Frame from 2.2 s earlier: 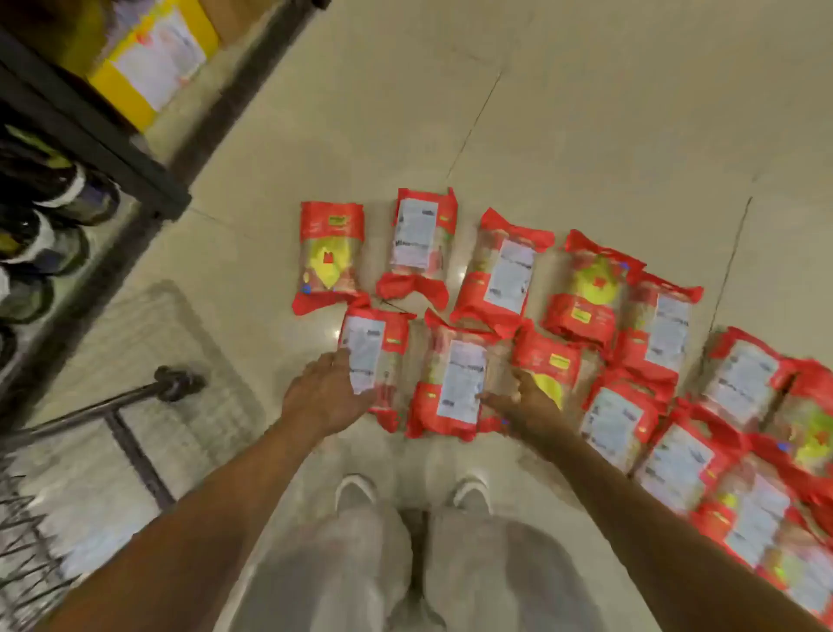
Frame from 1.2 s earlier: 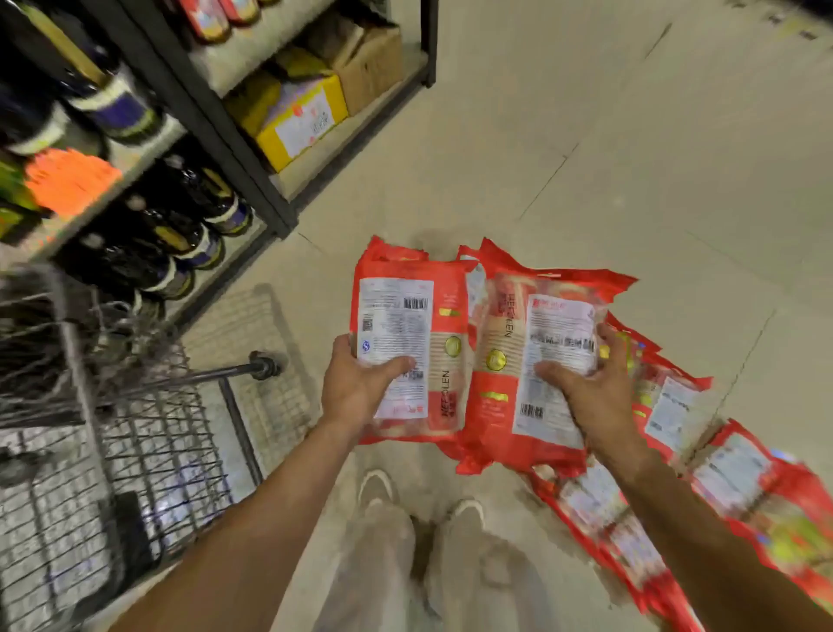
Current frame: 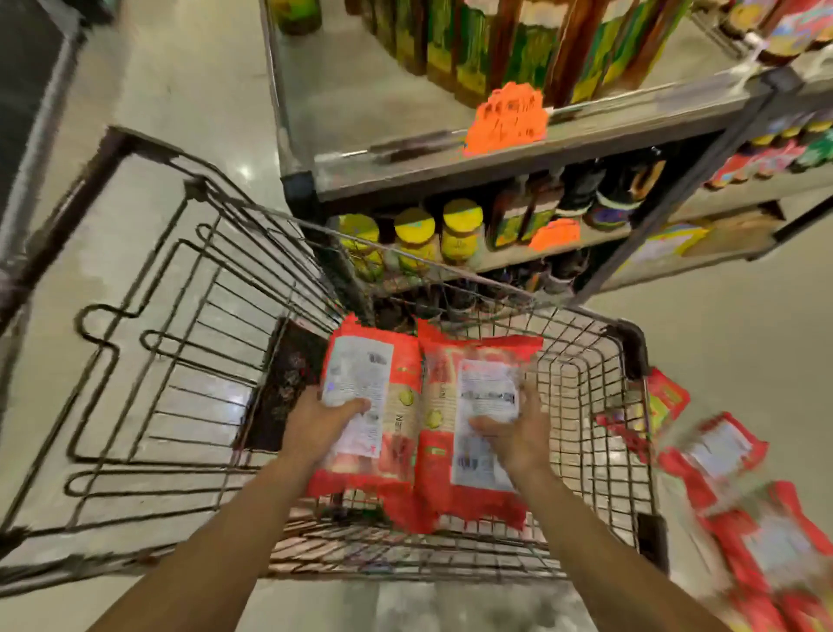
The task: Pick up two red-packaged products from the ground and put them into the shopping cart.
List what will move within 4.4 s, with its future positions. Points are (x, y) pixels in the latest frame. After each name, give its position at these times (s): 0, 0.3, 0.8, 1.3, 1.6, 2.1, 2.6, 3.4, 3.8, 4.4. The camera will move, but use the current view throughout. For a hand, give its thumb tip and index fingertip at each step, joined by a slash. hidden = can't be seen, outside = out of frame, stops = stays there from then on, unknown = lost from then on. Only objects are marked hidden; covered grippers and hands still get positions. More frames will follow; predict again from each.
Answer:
red pack of paper cups: (368, 410) (381, 393) (381, 384) (397, 389) stops
red pack of paper cups: (474, 424) (459, 415) (456, 398) (462, 394) stops
red pack of paper cups: (647, 410) (647, 410) (647, 410) (647, 410) (647, 410) (647, 410) (647, 410) (654, 413) (727, 409) outside
red pack of paper cups: (713, 453) (713, 453) (713, 453) (713, 453) (713, 453) (713, 453) (713, 453) (720, 454) (808, 447) outside
left hand: (369, 400)/(342, 404) (385, 392)/(360, 386) (379, 382)/(365, 364) (741, 487)/(749, 404) outside outside outside (660, 420)/(635, 407) (728, 417)/(703, 399) outside
right hand: (465, 419)/(507, 385) (451, 412)/(479, 388) (462, 387)/(494, 369) outside outside outside outside (716, 461)/(740, 465) (800, 463)/outside outside

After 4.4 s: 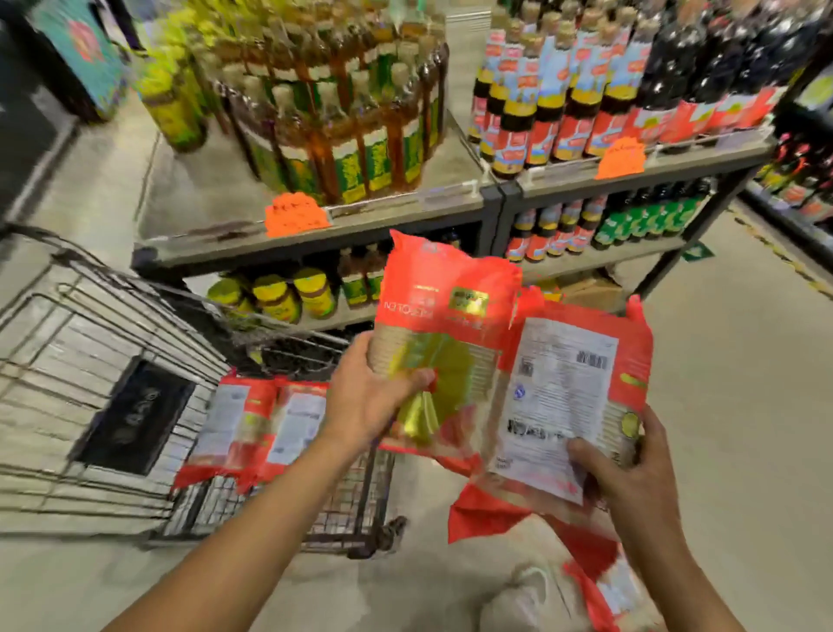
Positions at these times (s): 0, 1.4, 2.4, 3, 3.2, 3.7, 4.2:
red pack of paper cups: (440, 349) (225, 406) (197, 404) stops
red pack of paper cups: (566, 410) (348, 442) (328, 465) stops
left hand: (436, 379)/(397, 345) (212, 409)/(200, 409) outside/(207, 510) unknown
right hand: (568, 450)/(614, 401) (342, 451)/(371, 436) outside unknown

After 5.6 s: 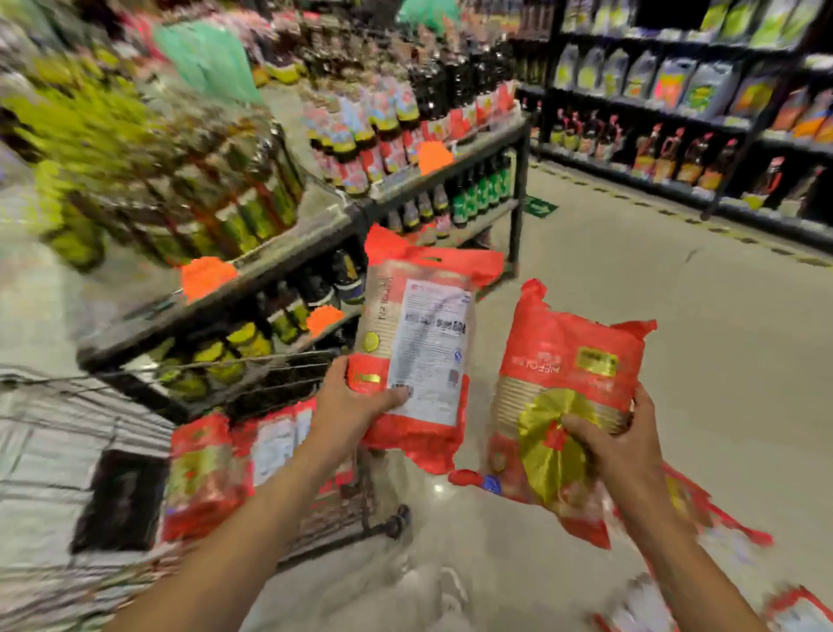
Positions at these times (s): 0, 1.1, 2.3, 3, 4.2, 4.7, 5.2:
red pack of paper cups: (416, 349) (225, 435) (268, 445) stops
red pack of paper cups: (562, 410) (288, 428) (318, 425) stops
red pack of paper cups: (664, 629) (664, 629) (664, 629) (664, 629) (664, 629) outside outside
left hand: (411, 400)/(377, 369) (225, 453)/(213, 452) (171, 403)/(189, 337) outside outside/(697, 611) outside/(645, 615) outside/(653, 609)
right hand: (556, 424)/(609, 378) (283, 436)/(309, 404) (191, 434)/(250, 389) unknown

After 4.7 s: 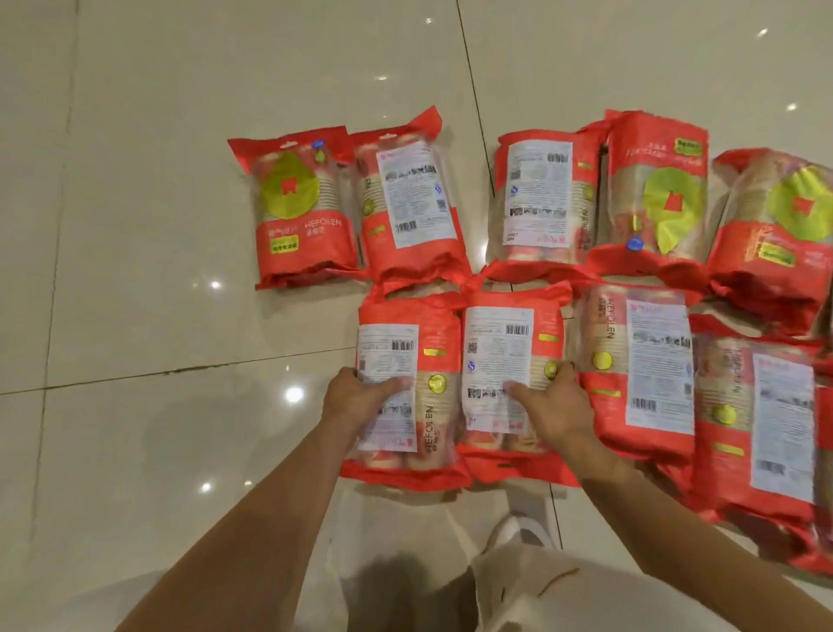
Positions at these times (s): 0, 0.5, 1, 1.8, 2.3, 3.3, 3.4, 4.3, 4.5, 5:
red pack of paper cups: (406, 388) (338, 479) hidden hidden hidden hidden hidden hidden hidden hidden
red pack of paper cups: (513, 381) (518, 447) hidden hidden hidden hidden hidden hidden hidden hidden
left hand: (414, 384)/(379, 384) (337, 457)/(262, 453) unknown
right hand: (501, 387)/(541, 376) (510, 473)/(529, 446) unknown

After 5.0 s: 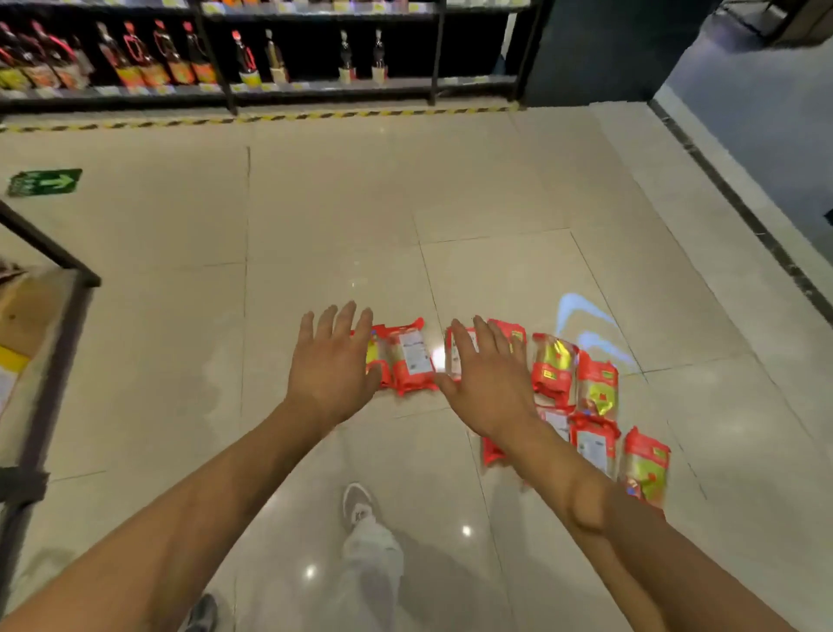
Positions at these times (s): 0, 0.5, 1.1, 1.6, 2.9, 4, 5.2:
red pack of paper cups: (376, 357) (376, 357) (367, 358) (301, 294) hidden outside hidden
red pack of paper cups: (411, 356) (411, 356) (410, 356) (377, 278) outside outside hidden
left hand: (380, 363)/(363, 311) (365, 344)/(353, 319) (373, 360)/(359, 366) (309, 308)/(284, 311) unknown
right hand: (437, 364)/(456, 317) (416, 343)/(425, 323) (408, 366)/(418, 359) (378, 291)/(395, 275) outside outside outside

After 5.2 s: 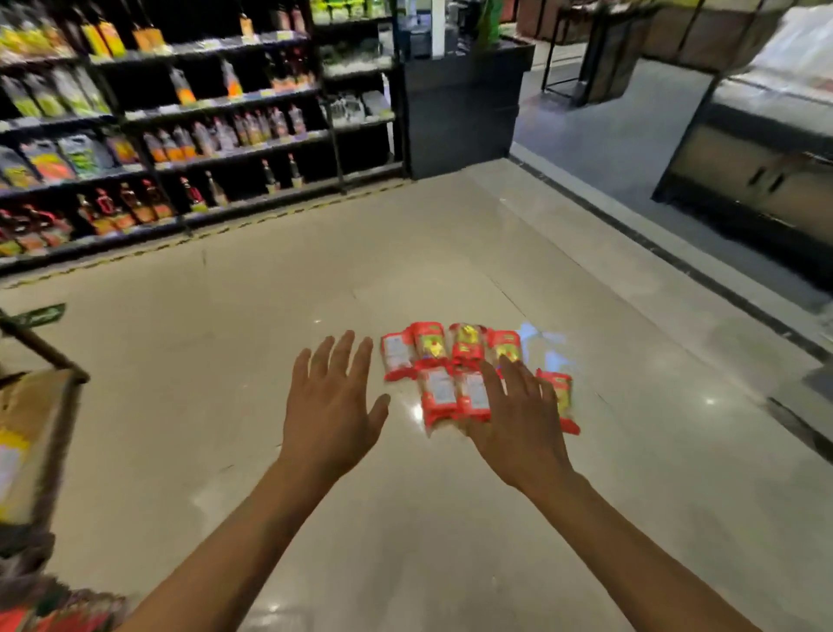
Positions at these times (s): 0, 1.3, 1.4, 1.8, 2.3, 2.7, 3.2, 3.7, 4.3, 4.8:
red pack of paper cups: (440, 395) (440, 395) (437, 393) (434, 379) (352, 261) (202, 353) outside outside outside outside
red pack of paper cups: (475, 394) (475, 394) (472, 392) (472, 381) (423, 252) (296, 291) (21, 621) outside outside outside
left hand: (388, 398)/(364, 342) (437, 382)/(425, 378) (438, 389)/(425, 391) (437, 372)/(423, 376) (358, 259)/(335, 259) (226, 348)/(166, 373) outside outside outside outside
right hand: (461, 414)/(485, 371) (470, 381)/(480, 378) (471, 390)/(481, 386) (470, 382)/(484, 375) (426, 255)/(440, 237) (313, 300)/(302, 265) outside/(50, 553) outside outside outside

